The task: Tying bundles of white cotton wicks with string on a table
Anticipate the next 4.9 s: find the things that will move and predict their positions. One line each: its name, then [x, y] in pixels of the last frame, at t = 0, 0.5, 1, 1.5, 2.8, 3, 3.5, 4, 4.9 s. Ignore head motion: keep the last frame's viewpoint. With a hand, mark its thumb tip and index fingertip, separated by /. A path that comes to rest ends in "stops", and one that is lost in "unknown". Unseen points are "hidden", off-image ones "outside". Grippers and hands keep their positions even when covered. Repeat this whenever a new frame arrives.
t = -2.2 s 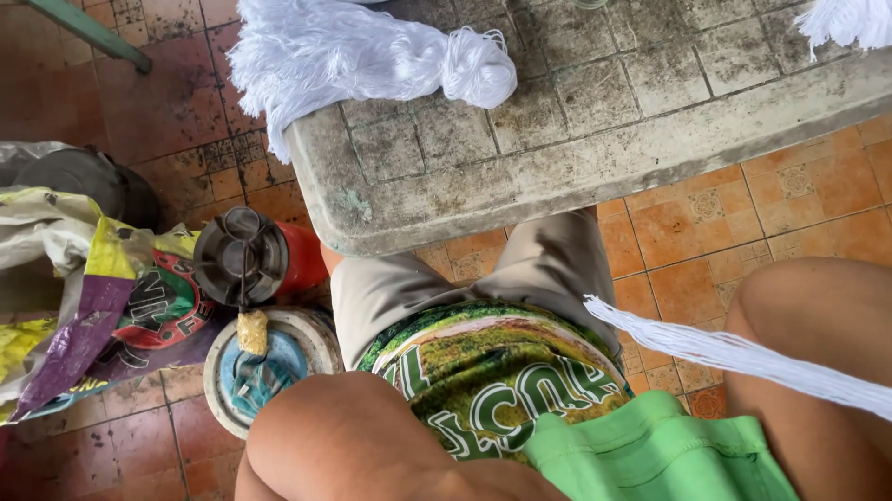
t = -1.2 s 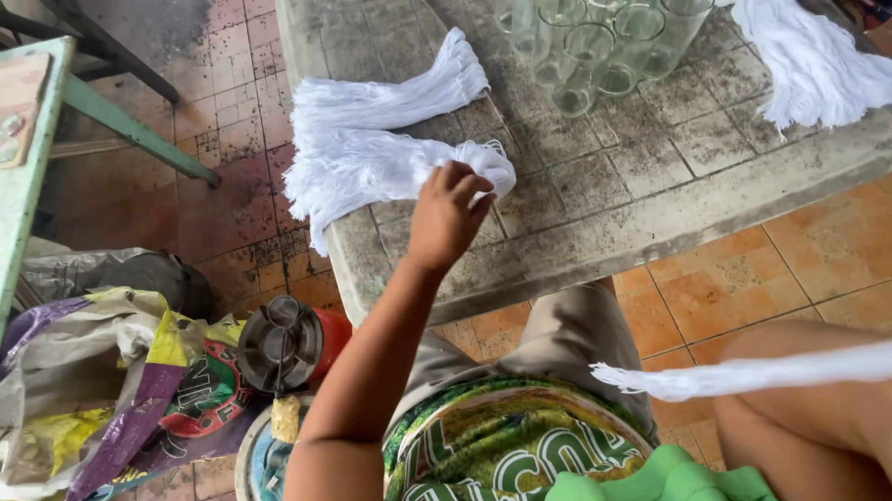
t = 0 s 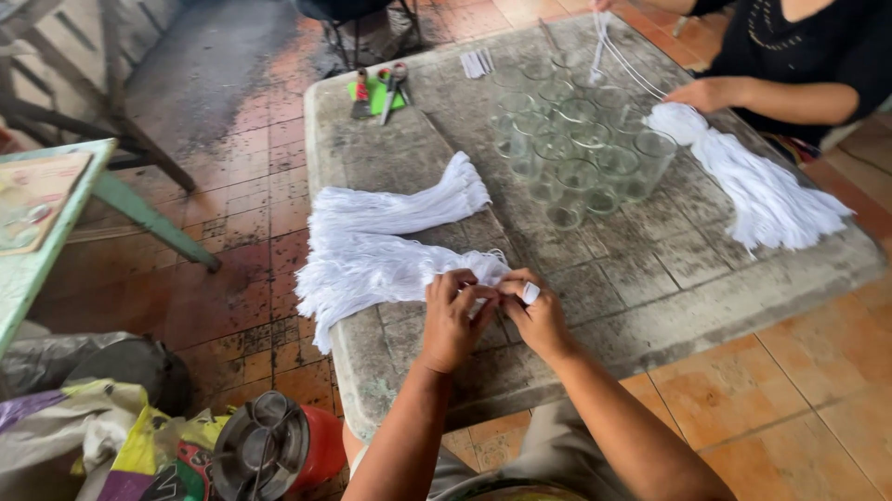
small bunch of white cotton wicks: [530, 292] [542, 291] [682, 357] [811, 482] [638, 371] [638, 371] [635, 367] [639, 369] [565, 367]
single white cotton wick strand: hidden hidden [626, 284] [784, 430] [532, 333] [534, 335] [530, 334] [542, 336] [504, 387]
left hand: [494, 300]/[489, 296] [493, 305]/[493, 269] [488, 311]/[487, 263] [623, 414]/[615, 327] [383, 336]/[395, 323] [389, 338]/[391, 334] [423, 364]/[415, 364] [416, 365]/[416, 365] [493, 346]/[501, 326]
right hand: [499, 294]/[496, 291] [512, 295]/[513, 297] [743, 288]/[752, 289] [634, 403]/[625, 397] [646, 299]/[649, 301] [653, 300]/[655, 301] [648, 298]/[651, 300] [647, 303]/[655, 292] [512, 366]/[526, 315]

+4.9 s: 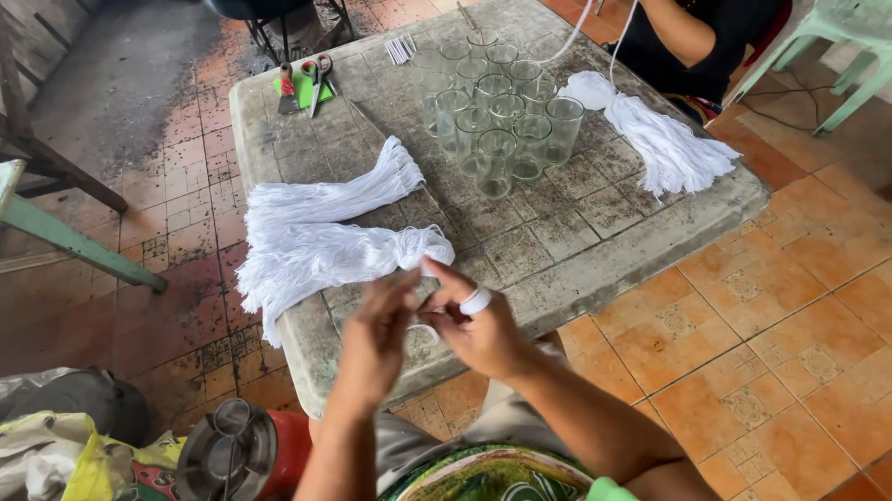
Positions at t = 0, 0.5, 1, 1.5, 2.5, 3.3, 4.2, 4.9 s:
small bunch of white cotton wicks: [475, 302] [488, 293] [454, 347] [460, 343] [449, 344] [525, 328] [660, 324] [555, 320]
single white cotton wick strand: [422, 328] [361, 341] [356, 343] [428, 306] hidden hidden hidden hidden
single white cotton wick strand: hidden hidden hidden hidden hidden hidden [592, 286] [439, 294]
left hand: [407, 292]/[416, 275] [432, 302]/[439, 289] [443, 319]/[442, 311] [414, 308]/[412, 307] [425, 320]/[426, 314] [420, 281]/[420, 268] [412, 282]/[421, 267] [333, 327]/[335, 326]
right hand: [431, 310]/[433, 259] [434, 297]/[445, 244] [439, 308]/[430, 310] [440, 311]/[437, 310] [469, 309]/[470, 328] [532, 260]/[534, 248] [651, 277]/[647, 277] [531, 257]/[536, 261]

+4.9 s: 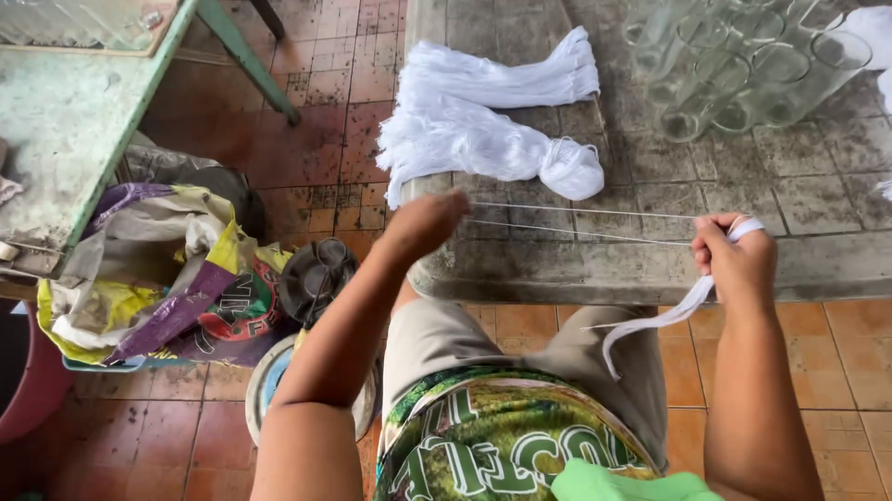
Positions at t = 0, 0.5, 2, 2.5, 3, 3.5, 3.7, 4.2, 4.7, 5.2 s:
small bunch of white cotton wicks: [693, 301] [696, 300] [690, 307] [707, 298] [634, 242] [614, 282] [581, 292] [595, 282] [613, 283] [608, 272]
single white cotton wick strand: [578, 223] [580, 224] [578, 254] [593, 219] [502, 220] [495, 222] [496, 222] [477, 227] [483, 231] [487, 229]
left hand: [463, 214]/[464, 214] [454, 201]/[451, 197] [452, 237]/[446, 234] [434, 215]/[433, 210] [593, 226]/[606, 199] [597, 237]/[594, 232] [603, 256]/[604, 246] [578, 233]/[580, 227] [582, 242]/[579, 238] [591, 240]/[592, 234]
right hand: [700, 223]/[704, 230] [718, 217]/[722, 222] [699, 223]/[700, 228] [757, 228]/[755, 227] [597, 240]/[598, 236] [614, 229]/[608, 227] [586, 247]/[566, 242] [595, 241]/[592, 242] [601, 245]/[601, 240] [646, 251]/[632, 269]

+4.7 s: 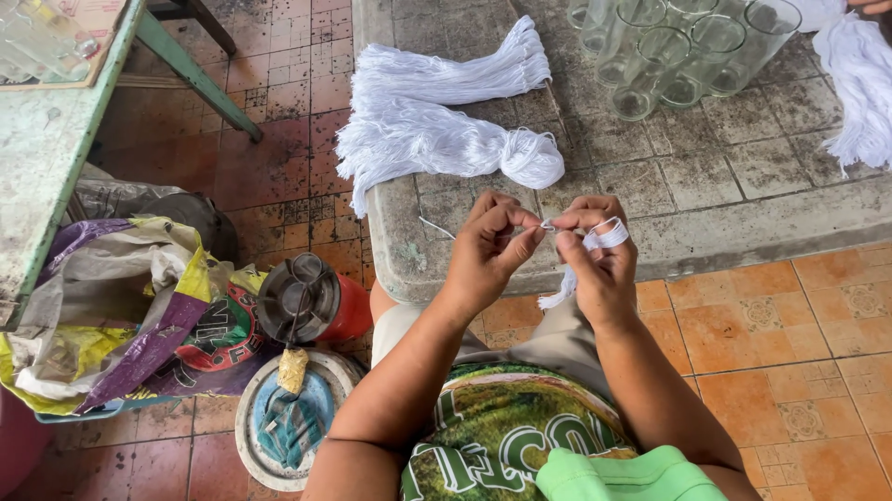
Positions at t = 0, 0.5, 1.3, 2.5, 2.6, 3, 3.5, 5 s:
small bunch of white cotton wicks: [574, 267] [568, 257] [674, 249] [634, 230] [634, 234] [685, 252] [651, 318] [656, 287]
single white cotton wick strand: hidden hidden hidden hidden hidden [644, 189] [626, 261] [547, 214]
left hand: [540, 230]/[538, 226] [548, 227]/[549, 221] [547, 220]/[555, 211] [519, 179]/[523, 161] [519, 181]/[523, 160] [512, 185]/[524, 157] [597, 271]/[613, 250] [421, 209]/[414, 209]
right hand: [559, 231]/[558, 226] [600, 233]/[590, 252] [743, 191]/[771, 161] [549, 173]/[554, 170] [549, 175]/[555, 174] [752, 213]/[762, 208] [674, 255]/[674, 260] [670, 191]/[675, 197]

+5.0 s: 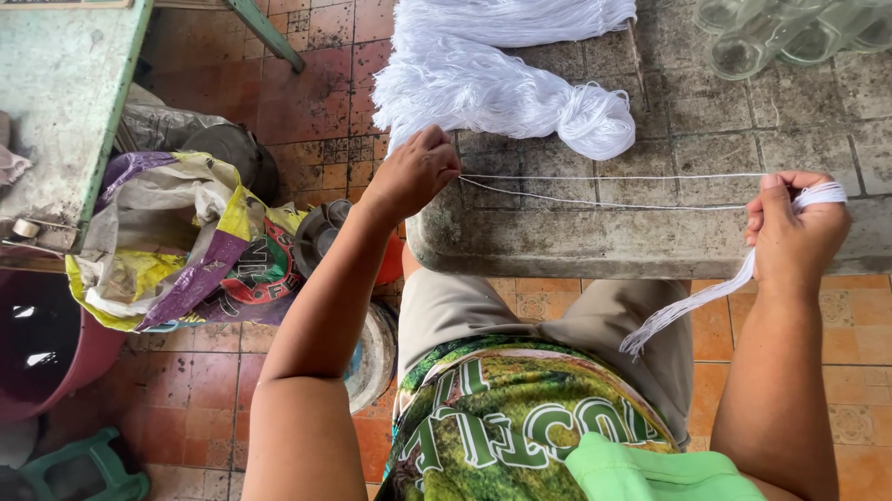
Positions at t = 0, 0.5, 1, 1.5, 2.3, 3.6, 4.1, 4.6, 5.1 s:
small bunch of white cotton wicks: [725, 288] [761, 275] [786, 222] [626, 286] [622, 278] [625, 275] [743, 265] [684, 128] [661, 127]
single white cotton wick strand: [606, 191] [633, 181] [570, 212] [496, 212] [489, 221] [503, 221] hidden hidden hidden
left hand: [459, 172]/[452, 170] [455, 171]/[453, 160] [482, 158]/[488, 145] [629, 226]/[625, 212] [626, 215]/[621, 203] [636, 230]/[634, 225] [636, 186]/[644, 168] [588, 133]/[590, 118] [585, 135]/[587, 119]
right hand: [770, 174]/[774, 183] [854, 196]/[870, 160] [700, 198]/[780, 139] [647, 226]/[746, 180] [646, 226]/[650, 220] [619, 263]/[658, 221] [853, 172]/[852, 133] [635, 132]/[636, 127] [614, 129]/[621, 131]

